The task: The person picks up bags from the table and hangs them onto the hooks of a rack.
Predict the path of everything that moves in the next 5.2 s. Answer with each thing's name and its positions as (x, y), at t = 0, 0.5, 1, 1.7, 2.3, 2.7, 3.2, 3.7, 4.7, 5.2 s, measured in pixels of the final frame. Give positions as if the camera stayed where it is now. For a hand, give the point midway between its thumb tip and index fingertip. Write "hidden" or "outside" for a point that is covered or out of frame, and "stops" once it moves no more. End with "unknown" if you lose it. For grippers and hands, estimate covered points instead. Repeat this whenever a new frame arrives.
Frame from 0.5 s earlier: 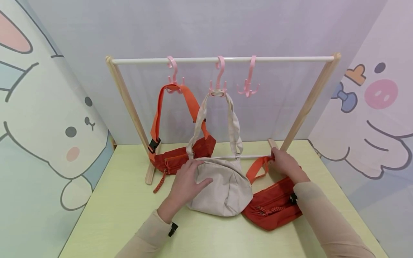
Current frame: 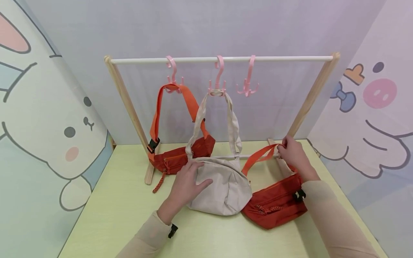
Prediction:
red waist bag with orange strap: (275, 203) (280, 200) (286, 188) (290, 178) (293, 168) (293, 169) (284, 170) (267, 168) (252, 165) (247, 151)
left hand: (208, 175) (209, 176) (210, 177) (215, 175) (227, 167) (236, 158) (261, 146) (263, 122) (243, 109) (239, 98)
right hand: (285, 147) (298, 135) (314, 125) (327, 114) (335, 103) (336, 97) (319, 92) (299, 88) (278, 97) (276, 75)

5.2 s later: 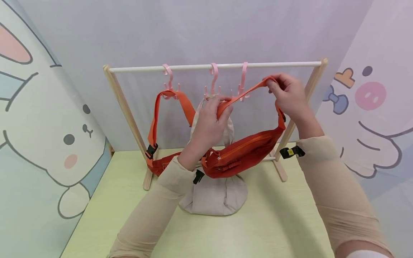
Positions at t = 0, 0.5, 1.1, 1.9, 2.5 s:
left hand: (233, 102) (230, 99) (227, 102) (227, 111) (223, 124)
right hand: (268, 80) (262, 76) (257, 81) (257, 92) (256, 102)

